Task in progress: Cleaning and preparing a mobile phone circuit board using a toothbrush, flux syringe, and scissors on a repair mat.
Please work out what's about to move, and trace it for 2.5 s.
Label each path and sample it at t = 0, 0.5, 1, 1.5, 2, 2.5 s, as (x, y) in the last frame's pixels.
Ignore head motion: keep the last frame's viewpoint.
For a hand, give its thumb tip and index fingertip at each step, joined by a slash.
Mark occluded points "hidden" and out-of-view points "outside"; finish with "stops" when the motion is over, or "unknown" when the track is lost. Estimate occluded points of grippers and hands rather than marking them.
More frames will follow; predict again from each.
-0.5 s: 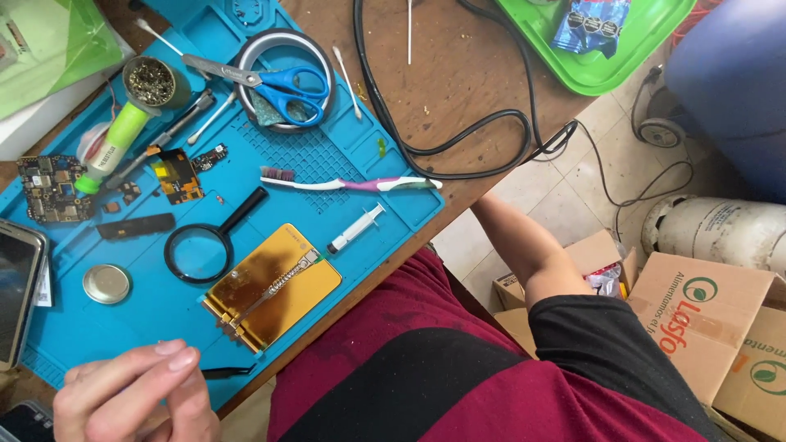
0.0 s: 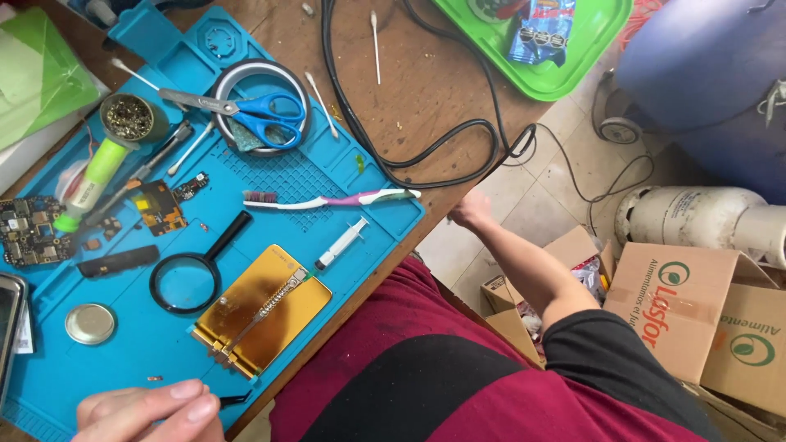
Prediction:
soldering iron with teal grip: hidden (681, 143) (352, 261) (264, 334) (136, 375) outside
left hand: (221, 397)/(204, 388) (241, 439)/(241, 419) (293, 381)/(305, 311) (270, 396)/(268, 359) (159, 418)/(183, 353) outside
right hand: (451, 210)/(449, 217) (657, 162)/(656, 157) (376, 338)/(373, 343) (332, 373)/(324, 386) (397, 357)/(380, 304) (304, 374)/(311, 347)

